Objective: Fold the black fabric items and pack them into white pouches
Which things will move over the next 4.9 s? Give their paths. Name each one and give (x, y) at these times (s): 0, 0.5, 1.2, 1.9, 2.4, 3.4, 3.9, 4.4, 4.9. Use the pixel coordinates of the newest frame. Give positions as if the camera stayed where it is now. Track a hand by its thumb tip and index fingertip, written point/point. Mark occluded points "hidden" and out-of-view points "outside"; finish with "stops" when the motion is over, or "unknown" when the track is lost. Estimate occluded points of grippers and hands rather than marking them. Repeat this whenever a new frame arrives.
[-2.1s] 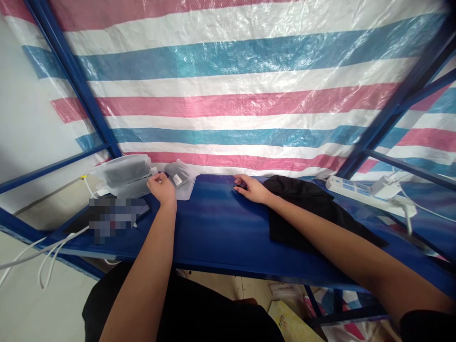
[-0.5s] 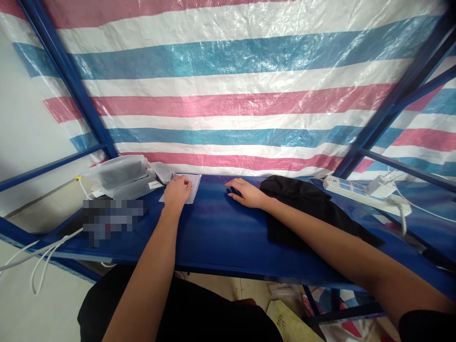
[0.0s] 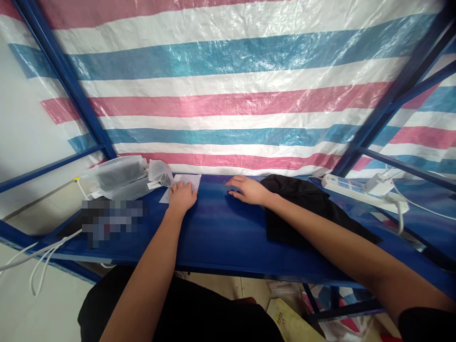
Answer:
black fabric item: (306, 210) (293, 219) (249, 218) (240, 209) (229, 218) (237, 219) (233, 215) (224, 191) (225, 195)
left hand: (195, 189)/(191, 185) (200, 191)/(200, 187) (257, 212)/(254, 205) (256, 226)/(269, 221) (222, 226)/(221, 221) (239, 214)/(235, 204) (255, 212)/(250, 200) unknown
right hand: (231, 191)/(226, 186) (250, 197)/(264, 197) (255, 186)/(262, 181) (249, 168)/(251, 161) (230, 181)/(226, 179) (238, 177)/(235, 174) (240, 175)/(237, 174) (225, 204)/(218, 179) (229, 213)/(225, 181)

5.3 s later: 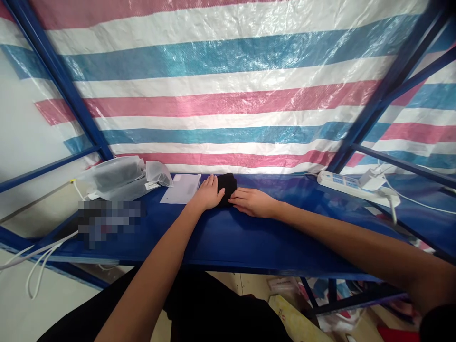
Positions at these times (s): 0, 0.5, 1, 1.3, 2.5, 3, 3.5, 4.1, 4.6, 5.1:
black fabric item: (223, 189) (220, 187) (222, 188) (221, 189) (225, 194) (226, 195) (225, 193) (227, 195) stops
left hand: (223, 189)/(216, 177) (225, 204)/(227, 199) (217, 194)/(215, 194) (215, 193)/(216, 194) (218, 188)/(215, 193) (214, 195)/(225, 195) (223, 201)/(225, 190) (225, 193)/(223, 195) (223, 195)/(226, 184) (226, 205)/(227, 185)
right hand: (235, 207)/(225, 205) (236, 200)/(229, 198) (232, 194)/(229, 192) (234, 195)/(229, 197) (234, 191)/(232, 192) (234, 206)/(228, 197) (232, 195)/(227, 188) (234, 190)/(228, 190) (232, 200)/(224, 188) (233, 202)/(226, 186)

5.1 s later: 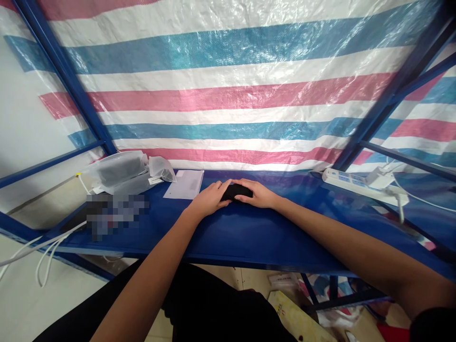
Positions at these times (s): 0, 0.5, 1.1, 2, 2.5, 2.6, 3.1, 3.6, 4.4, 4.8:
black fabric item: (234, 192) (232, 193) (235, 182) (227, 180) (232, 181) (230, 187) (229, 189) (234, 187) (235, 187) (232, 190)
flat white translucent pouch: (184, 183) (184, 183) (184, 183) (213, 170) (212, 175) (219, 178) (219, 188) (220, 187) (227, 191) (228, 192)
left hand: (229, 201)/(231, 181) (231, 203)/(229, 187) (202, 181)/(199, 179) (212, 186)/(212, 174) (221, 191)/(230, 169) (226, 195)/(233, 171) (224, 197)/(227, 176) (227, 197)/(229, 175) (228, 189)/(235, 182) (229, 187)/(236, 184)
right hand: (237, 198)/(229, 181) (237, 203)/(228, 187) (240, 189)/(236, 179) (238, 191)/(228, 189) (238, 194)/(224, 191) (238, 196)/(224, 195) (236, 198)/(225, 195) (238, 197)/(228, 184) (237, 193)/(235, 187) (241, 190)/(241, 189)

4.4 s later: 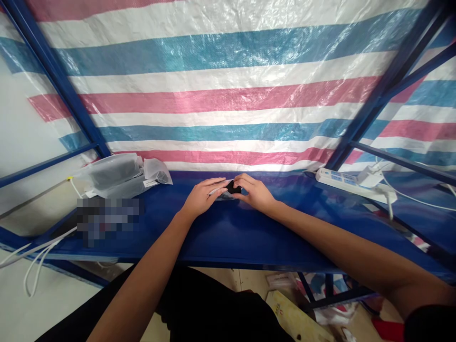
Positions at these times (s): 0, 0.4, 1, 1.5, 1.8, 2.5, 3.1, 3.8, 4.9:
black fabric item: (230, 188) (227, 191) (227, 192) (227, 193) (228, 193) (222, 188) (221, 185) (221, 183) (222, 194)
flat white translucent pouch: (222, 192) (222, 193) (227, 191) (227, 191) (226, 191) (222, 186) (212, 185) (220, 183) (223, 192)
left hand: (223, 190)/(230, 183) (224, 188)/(231, 185) (236, 197)/(244, 198) (233, 196)/(241, 195) (225, 185)/(232, 184) (211, 175)/(208, 163) (229, 189)/(233, 184) (199, 174)/(202, 173) (221, 184)/(217, 189)
right hand: (233, 194)/(230, 188) (237, 191)/(236, 190) (241, 194)/(238, 187) (237, 192)/(237, 186) (237, 185)/(239, 184) (237, 183)/(238, 179) (234, 188)/(235, 186) (244, 173)/(250, 171) (231, 192)/(230, 181)

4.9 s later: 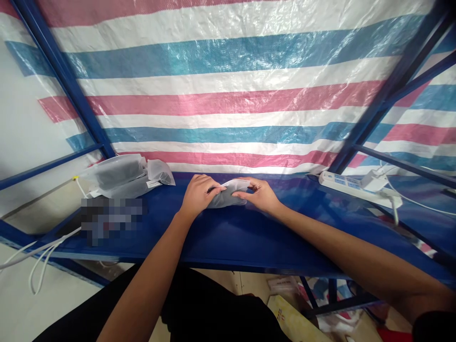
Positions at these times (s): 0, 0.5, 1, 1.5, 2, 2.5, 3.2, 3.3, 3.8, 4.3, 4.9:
black fabric item: (225, 196) (224, 194) (195, 187) (164, 179) (164, 179) (164, 179) hidden hidden hidden (225, 189) hidden
flat white translucent pouch: (226, 194) (224, 192) (163, 177) (163, 180) (163, 180) (163, 180) (165, 179) (166, 179) (185, 184) (223, 187) (230, 186)
left hand: (224, 186)/(220, 191) (213, 182)/(214, 183) (161, 173)/(166, 172) (209, 187)/(211, 185) (212, 192)/(211, 185) (212, 192)/(210, 185) (177, 175)/(169, 164) (177, 176)/(168, 166) (196, 179)/(202, 177) (221, 187)/(222, 174) (226, 189)/(230, 189)
right hand: (234, 194)/(233, 183) (237, 186)/(236, 177) (239, 187)/(239, 179) (233, 202)/(228, 193) (240, 191)/(239, 181) (240, 191)/(239, 181) unknown

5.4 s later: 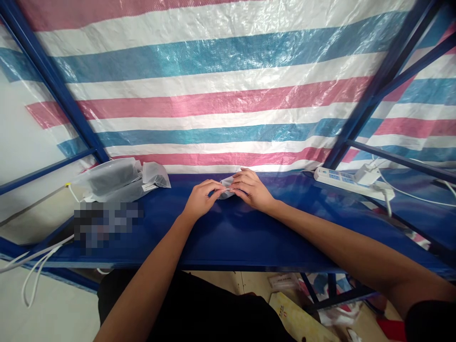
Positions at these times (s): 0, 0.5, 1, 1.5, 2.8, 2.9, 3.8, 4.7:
black fabric item: hidden (227, 183) (227, 187) (235, 191) (233, 180) (235, 181) (245, 194) (278, 206)
flat white translucent pouch: (227, 187) (225, 185) (225, 188) (227, 189) (210, 179) (209, 180) (192, 197) (186, 196)
left hand: (223, 189)/(226, 191) (210, 182)/(210, 183) (216, 188)/(221, 186) (224, 196)/(230, 192) (195, 179)/(199, 183) (193, 179)/(197, 184) (176, 193)/(182, 191) (210, 191)/(205, 184)
right hand: (233, 192)/(227, 189) (244, 182)/(239, 180) (240, 187)/(231, 183) (233, 200)/(229, 185) (245, 172)/(241, 177) (246, 172)/(243, 175) (270, 174)/(277, 173) (251, 185)/(248, 177)

